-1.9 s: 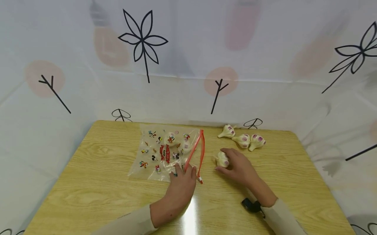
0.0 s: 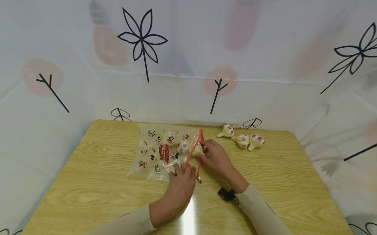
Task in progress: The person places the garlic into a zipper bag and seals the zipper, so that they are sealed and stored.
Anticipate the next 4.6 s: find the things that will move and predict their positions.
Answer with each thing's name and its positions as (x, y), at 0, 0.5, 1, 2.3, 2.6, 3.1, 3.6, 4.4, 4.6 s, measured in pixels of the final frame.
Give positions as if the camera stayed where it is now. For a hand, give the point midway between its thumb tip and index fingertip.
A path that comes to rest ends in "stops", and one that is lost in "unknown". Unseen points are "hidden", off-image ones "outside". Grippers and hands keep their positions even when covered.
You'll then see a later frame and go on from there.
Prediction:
white garlic bulb: (196, 149) (189, 147) (184, 146) stops
right hand: (203, 150) (199, 149) (197, 150) (204, 150) (211, 149) (223, 149) (239, 145) (260, 137) (265, 136)

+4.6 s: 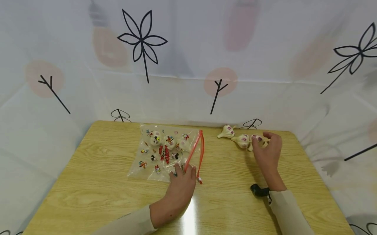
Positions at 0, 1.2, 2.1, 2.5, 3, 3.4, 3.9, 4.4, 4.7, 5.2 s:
white garlic bulb: (257, 141) (258, 140) (265, 139) (263, 135) (255, 133) (244, 135) (229, 140) (214, 148) (206, 150) (199, 150)
right hand: (265, 136) (264, 140) (270, 139) (269, 135) (260, 133) (250, 134) (236, 141) (220, 148) (212, 150) (204, 149)

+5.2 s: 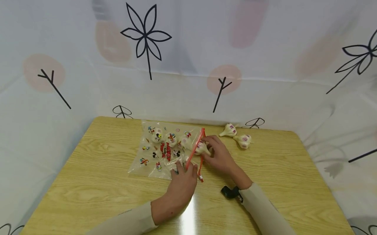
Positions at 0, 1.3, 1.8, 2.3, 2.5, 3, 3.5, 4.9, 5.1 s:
white garlic bulb: (201, 148) (190, 140) (189, 139) (190, 143) stops
white garlic bulb: (230, 130) (230, 130) (230, 130) (230, 130) (230, 130) (230, 130) (230, 130) (222, 132) (221, 133)
right hand: (206, 147) (200, 145) (201, 143) (207, 141) (211, 141) (223, 135) (234, 131) (226, 131) (224, 132)

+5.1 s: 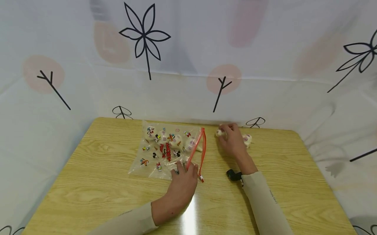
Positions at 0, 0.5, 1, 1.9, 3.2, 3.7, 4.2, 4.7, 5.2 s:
white garlic bulb: (221, 133) (220, 135) (217, 144) (203, 156) (189, 154) (188, 153) (182, 153) (180, 149) (177, 147)
right hand: (225, 132) (224, 136) (221, 145) (207, 157) (199, 153) (200, 156) (196, 159) (196, 158) (193, 155)

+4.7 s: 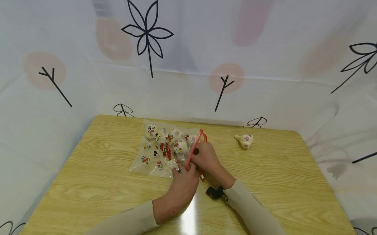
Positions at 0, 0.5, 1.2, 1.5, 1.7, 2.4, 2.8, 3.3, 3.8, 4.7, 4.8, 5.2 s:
white garlic bulb: (246, 140) (246, 140) (246, 140) (246, 140) (246, 140) (246, 140) (246, 139) (244, 140) (241, 139) (223, 143) (221, 145) (211, 150)
right hand: (197, 157) (194, 154) (202, 153) (212, 149) (219, 145) (247, 133) (249, 135) (249, 140) (246, 138) (227, 143) (225, 145) (215, 150)

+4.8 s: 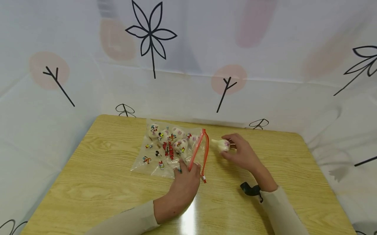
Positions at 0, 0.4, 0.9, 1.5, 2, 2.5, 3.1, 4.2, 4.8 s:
white garlic bulb: (194, 140) (194, 140) (194, 140) (194, 140) (194, 140) (194, 140) (194, 140) (205, 146) (204, 146)
white garlic bulb: (223, 146) (213, 151) (202, 156) (197, 157) (188, 155) (186, 154) (181, 150) stops
right hand: (227, 146) (217, 151) (207, 155) (203, 158) (198, 156) (195, 156) (194, 155) (213, 146) (211, 148)

